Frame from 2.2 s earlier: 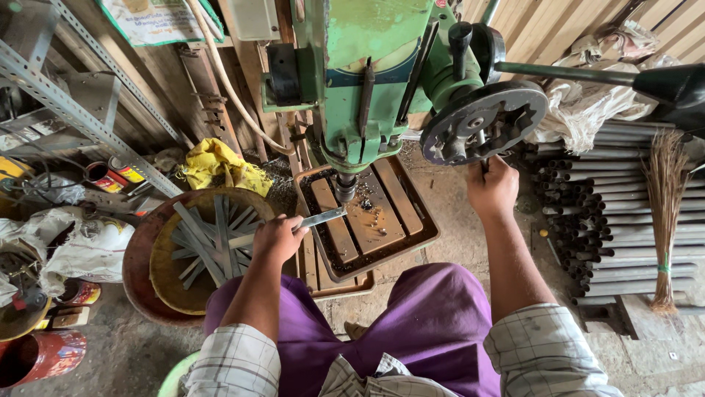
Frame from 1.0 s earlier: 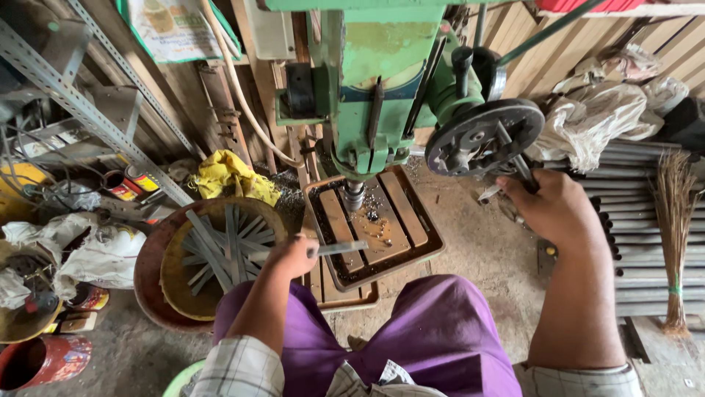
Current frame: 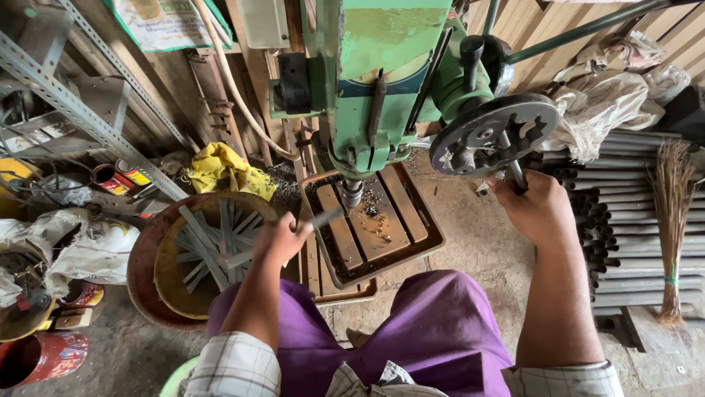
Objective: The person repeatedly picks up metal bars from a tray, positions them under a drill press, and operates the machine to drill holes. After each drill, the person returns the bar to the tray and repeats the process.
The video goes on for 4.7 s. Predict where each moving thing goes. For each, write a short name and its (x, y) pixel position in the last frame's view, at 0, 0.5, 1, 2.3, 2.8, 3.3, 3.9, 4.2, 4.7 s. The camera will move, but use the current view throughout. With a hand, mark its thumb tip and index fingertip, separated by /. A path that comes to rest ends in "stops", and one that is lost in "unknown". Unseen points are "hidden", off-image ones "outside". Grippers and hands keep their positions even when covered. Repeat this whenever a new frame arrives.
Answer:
flat metal bar: (293, 232) (307, 230) stops
left hand: (308, 225)/(293, 233) (317, 230)/(313, 232) (319, 230)/(314, 235) (319, 229)/(314, 234) (320, 229)/(314, 232) (318, 229)/(312, 230) (314, 236)/(307, 240) stops
right hand: (490, 183)/(513, 200) (491, 183)/(508, 196) (487, 184)/(507, 202) (488, 176)/(500, 193) (495, 180)/(505, 195) (481, 169)/(491, 184) (481, 166)/(487, 180) stops

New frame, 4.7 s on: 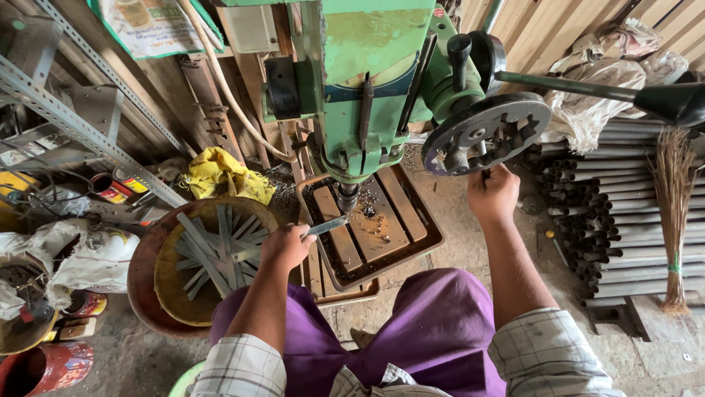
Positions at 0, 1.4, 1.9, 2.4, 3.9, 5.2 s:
flat metal bar: (307, 233) (229, 227) (150, 376) hidden hidden hidden
three-spoke drill press feed lever: (492, 67) (479, 56) hidden hidden (494, 55) (501, 58)
left hand: (313, 236)/(307, 239) (242, 215)/(240, 227) (156, 378)/(141, 389) (179, 283)/(178, 284) (300, 228)/(278, 231) (298, 229)/(277, 232)
right hand: (474, 161)/(481, 171) (459, 226)/(455, 227) (229, 301)/(225, 288) (217, 293)/(218, 285) (578, 166)/(579, 159) (491, 163)/(489, 169)

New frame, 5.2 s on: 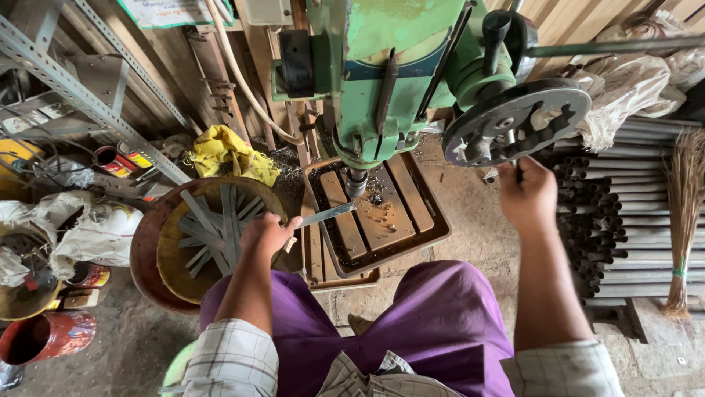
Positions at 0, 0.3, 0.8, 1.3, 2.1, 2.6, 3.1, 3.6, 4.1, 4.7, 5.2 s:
flat metal bar: (300, 223) (300, 221) (301, 222) (309, 219) (311, 217) (312, 218) (306, 225) (291, 204) (303, 227) (309, 221) (309, 220)
left hand: (300, 219)/(279, 221) (301, 219)/(280, 224) (301, 217)/(280, 216) (319, 223)/(315, 216) (321, 221)/(316, 216) (320, 222)/(315, 216) (308, 236)/(306, 235) (288, 203)/(299, 193) (321, 218)/(306, 227) (323, 213)/(311, 221) (323, 212)/(311, 221)
right hand: (505, 161)/(503, 167) (498, 157)/(502, 166) (499, 153)/(503, 162) (503, 157)/(504, 161) (499, 148)/(502, 154) (485, 145)/(485, 144) (523, 166)/(533, 178) (521, 167)/(525, 175) (515, 172)/(526, 181) (509, 172)/(520, 180) (507, 173)/(516, 178)

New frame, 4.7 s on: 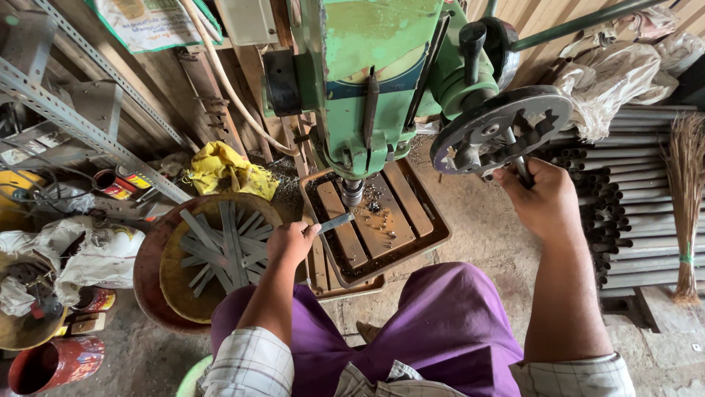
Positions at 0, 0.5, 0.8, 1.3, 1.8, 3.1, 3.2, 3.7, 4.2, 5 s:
flat metal bar: (305, 234) (305, 233) (304, 233) (305, 231) (303, 231) (304, 232) (305, 233) (273, 236) (158, 373) hidden
left hand: (318, 225)/(307, 233) (318, 224)/(307, 234) (317, 224)/(307, 233) (317, 225)/(307, 234) (318, 231)/(309, 231) (317, 235)/(311, 233) (318, 233)/(311, 229) (296, 229)/(289, 228) (159, 362)/(146, 369) (225, 270)/(224, 275)
right hand: (498, 175)/(510, 182) (496, 176)/(505, 180) (494, 174)/(505, 183) (491, 160)/(492, 167) (484, 158)/(490, 165) (470, 144)/(471, 140) (475, 157)/(481, 153) (536, 207)/(550, 200) (254, 292)/(248, 278) (239, 292)/(238, 283)

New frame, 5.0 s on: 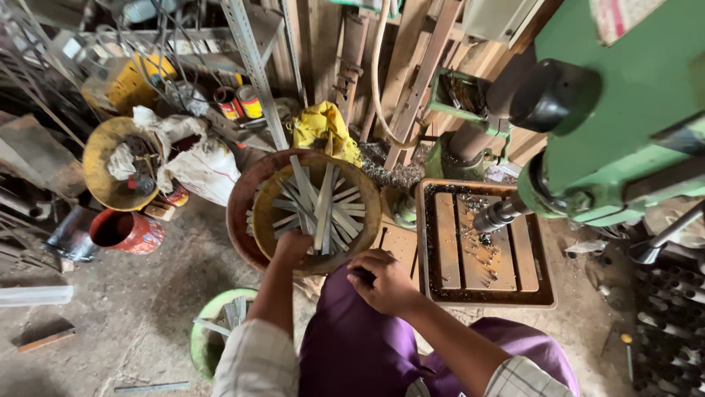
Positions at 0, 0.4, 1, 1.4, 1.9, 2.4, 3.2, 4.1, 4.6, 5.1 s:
flat metal bar: hidden (304, 216) (400, 229) (417, 255) (415, 248) stops
left hand: (310, 238)/(306, 241) (316, 261)/(319, 255) (405, 226)/(383, 245) (437, 255)/(399, 263) (433, 249)/(400, 251) (433, 247)/(398, 250) (434, 247)/(401, 247) (429, 256)/(419, 247) stops
right hand: (352, 278)/(353, 268) (364, 302)/(360, 285) (538, 330)/(540, 307) outside outside outside outside/(701, 307) (681, 277)/(670, 295) (679, 274)/(672, 297) (675, 269)/(667, 284)

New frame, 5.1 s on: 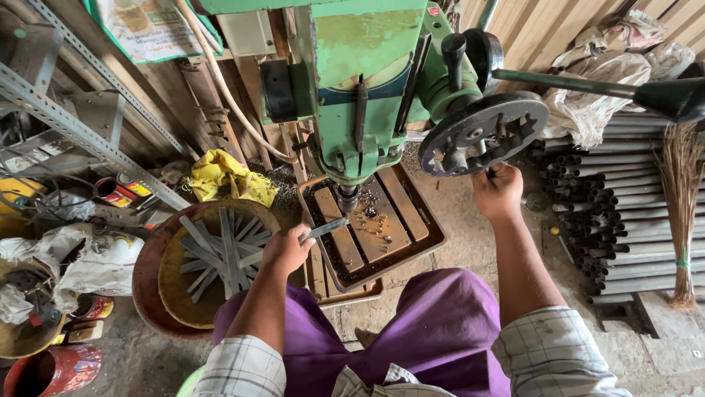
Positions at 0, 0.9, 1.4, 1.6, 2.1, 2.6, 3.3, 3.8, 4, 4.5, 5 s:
flat metal bar: (301, 238) (299, 241) (275, 229) (282, 227) (297, 245) (299, 237) stops
left hand: (313, 239)/(306, 235) (306, 249)/(304, 244) (274, 235)/(275, 234) (275, 228)/(282, 219) (319, 237)/(305, 241) (319, 229)/(312, 233) (320, 231)/(312, 235) (319, 233)/(313, 236) (318, 231)/(310, 234) (316, 238)/(307, 244) (316, 237)/(310, 239)
right hand: (471, 162)/(475, 176) (504, 177)/(511, 189) (498, 175)/(507, 194) (495, 178)/(509, 199) (493, 182)/(505, 200) (489, 181)/(505, 201) (488, 181)/(504, 201) (474, 170)/(481, 177) (477, 170)/(480, 176) (477, 164)/(478, 172) (476, 162)/(477, 168)

